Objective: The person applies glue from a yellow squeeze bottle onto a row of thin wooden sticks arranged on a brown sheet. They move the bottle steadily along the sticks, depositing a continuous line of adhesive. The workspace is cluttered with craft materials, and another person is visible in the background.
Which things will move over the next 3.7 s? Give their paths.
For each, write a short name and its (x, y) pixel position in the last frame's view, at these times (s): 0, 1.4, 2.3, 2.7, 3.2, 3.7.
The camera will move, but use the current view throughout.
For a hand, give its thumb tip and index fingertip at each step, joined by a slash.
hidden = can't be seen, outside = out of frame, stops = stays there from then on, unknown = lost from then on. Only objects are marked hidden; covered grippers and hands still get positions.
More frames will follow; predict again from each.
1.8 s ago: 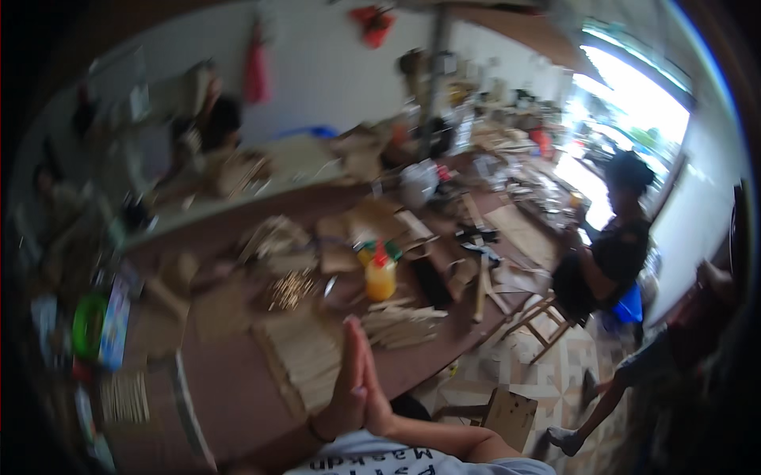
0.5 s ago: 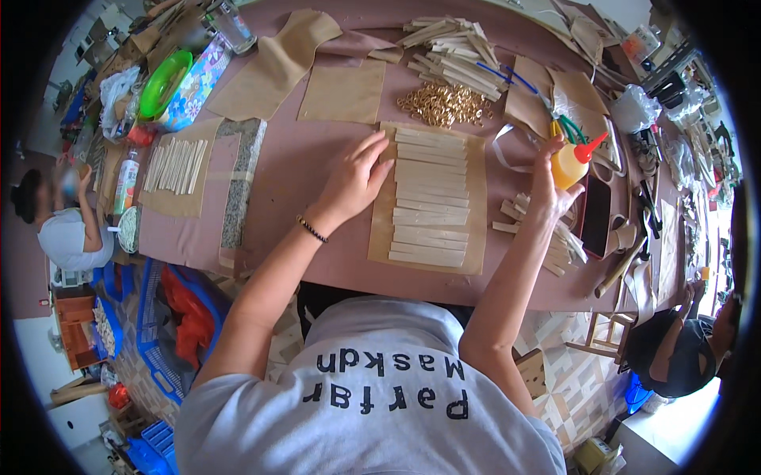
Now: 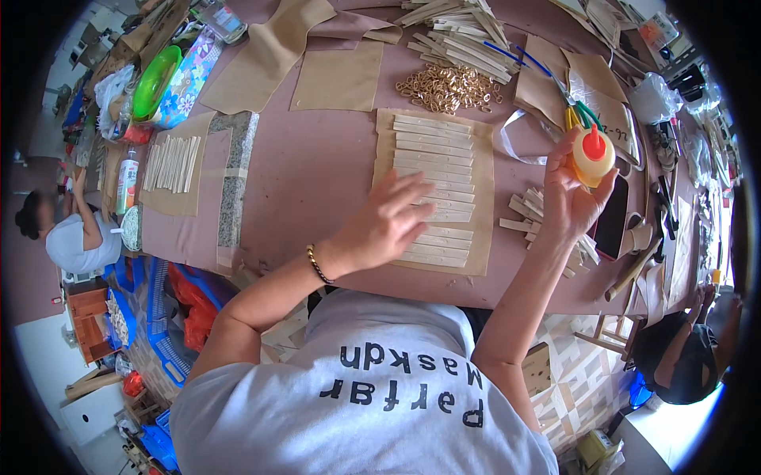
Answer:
yellow squeeze glue bottle with red nozzle: (592, 158) (541, 131) (452, 96) (452, 96) (447, 95) (464, 100)
left hand: (420, 224)/(430, 208) (399, 145)/(394, 119) (406, 157)/(401, 126) stops
right hand: (618, 178)/(597, 137) (530, 131)/(557, 105) (440, 104)/(467, 75) (441, 102)/(467, 77) (438, 106)/(462, 83) (453, 108)/(478, 88)

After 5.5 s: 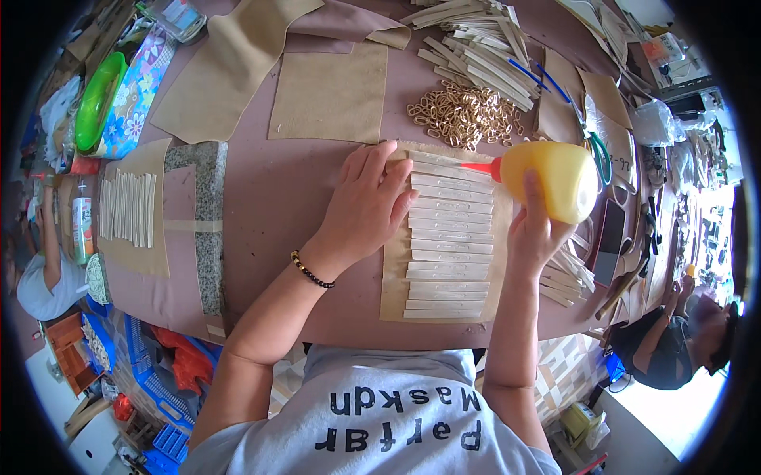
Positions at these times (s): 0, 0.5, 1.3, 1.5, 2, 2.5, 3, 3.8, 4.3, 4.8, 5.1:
yellow squeeze glue bottle with red nozzle: (546, 178) (528, 170) (509, 161) (496, 157) (563, 190) (530, 173) (549, 183) (572, 212) (556, 200) (513, 177) (502, 175)
right hand: (530, 174)/(552, 161) (510, 165)/(530, 150) (485, 155)/(506, 140) (471, 155)/(494, 136) (549, 182)/(574, 171) (509, 168)/(535, 153) (528, 175)/(551, 161) (560, 203)/(586, 187) (542, 192)/(567, 178) (492, 172)/(516, 153) (478, 169)/(500, 149)

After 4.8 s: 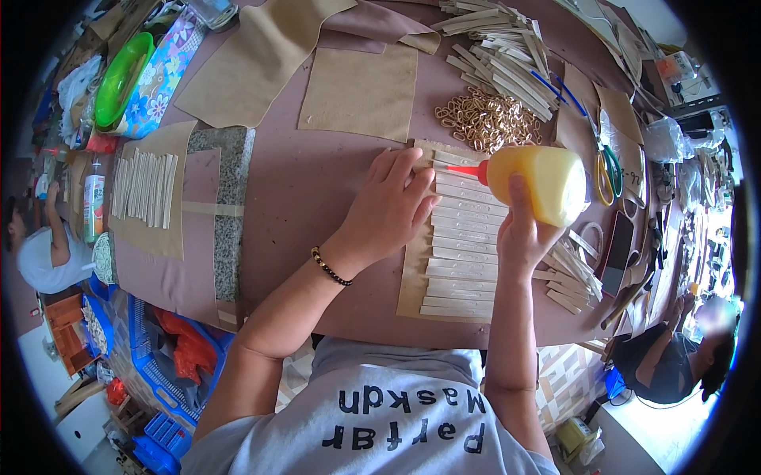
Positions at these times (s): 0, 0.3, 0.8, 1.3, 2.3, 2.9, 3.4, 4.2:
yellow squeeze glue bottle with red nozzle: (533, 182) (523, 178) (525, 177) (548, 192) (558, 197) (564, 203) (525, 165) (576, 213)
left hand: (431, 200)/(429, 174) (432, 200)/(431, 173) (433, 199)/(430, 174) (432, 198)/(428, 174) (431, 197)/(431, 173) (431, 197)/(428, 173) (430, 199)/(428, 173) (430, 218)/(432, 186)
right hand: (514, 175)/(536, 159) (501, 171)/(522, 154) (501, 172)/(529, 156) (522, 183)/(557, 170) (538, 188)/(564, 178) (545, 191)/(572, 181) (507, 158)/(525, 145) (573, 205)/(583, 187)

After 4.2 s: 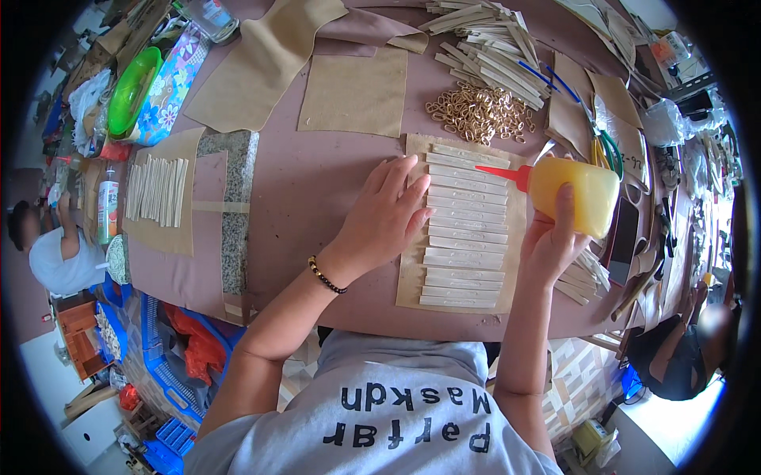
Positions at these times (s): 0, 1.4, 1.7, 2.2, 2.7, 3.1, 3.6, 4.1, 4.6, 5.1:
yellow squeeze glue bottle with red nozzle: (571, 195) (532, 167) (535, 169) (588, 217) (574, 208) (549, 193) (519, 181) (519, 178) (510, 176) (549, 190)
left hand: (427, 210)/(426, 178) (431, 134)/(425, 137) (432, 133)/(425, 137) (416, 161)/(413, 156) (423, 207)/(426, 181) stops
right hand: (566, 187)/(577, 169) (509, 155)/(535, 145) (512, 159)/(536, 147) (579, 206)/(601, 192) (565, 199)/(583, 186) (530, 185)/(559, 168) (495, 174)/(522, 152) (496, 175)/(521, 151) (484, 173)/(514, 154) (528, 184)/(555, 169)

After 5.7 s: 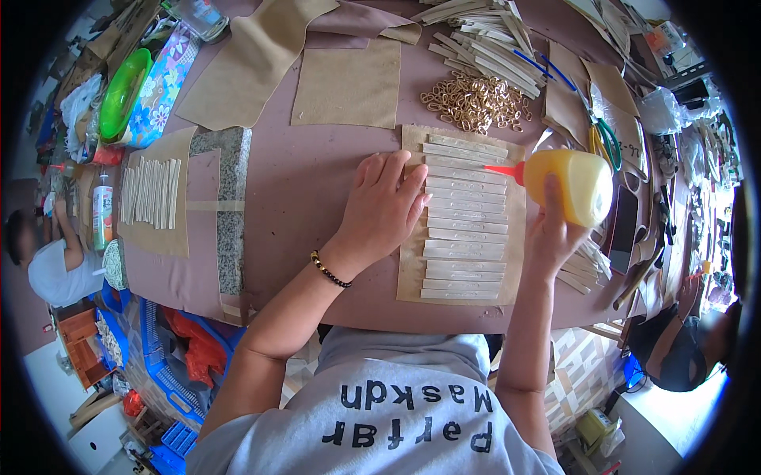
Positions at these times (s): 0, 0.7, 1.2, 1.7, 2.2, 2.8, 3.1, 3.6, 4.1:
yellow squeeze glue bottle with red nozzle: (566, 184) (567, 188) (595, 209) (579, 205) (551, 188) (518, 171) (513, 170) (526, 177) (527, 180)
left hand: (424, 199)/(424, 170) (423, 198)/(424, 169) (421, 204)/(423, 168) (420, 213)/(422, 178) stops
right hand: (546, 179)/(570, 165) (550, 180)/(575, 169) (593, 198)/(604, 183) (568, 197)/(584, 184) (538, 181)/(560, 164) (496, 169)/(518, 149) (491, 169)/(517, 149) (499, 172)/(530, 150) (503, 175)/(531, 153)

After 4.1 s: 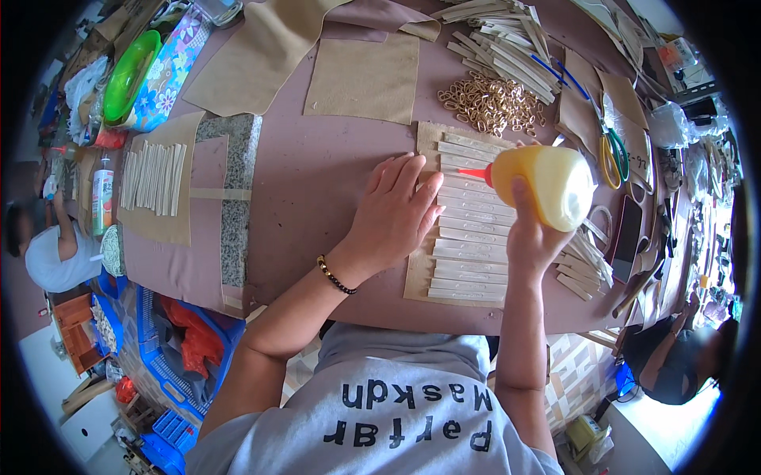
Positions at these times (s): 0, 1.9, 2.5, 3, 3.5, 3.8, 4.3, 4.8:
yellow squeeze glue bottle with red nozzle: (540, 185) (541, 185) (603, 230) (582, 219) (541, 198) (539, 196) (530, 195) (573, 216)
right hand: (517, 179)/(545, 159) (518, 179)/(540, 160) (594, 221)/(611, 207) (571, 210)/(589, 194) (518, 190)/(542, 169) (513, 190)/(538, 168) (502, 191)/(531, 168) (555, 207)/(582, 191)

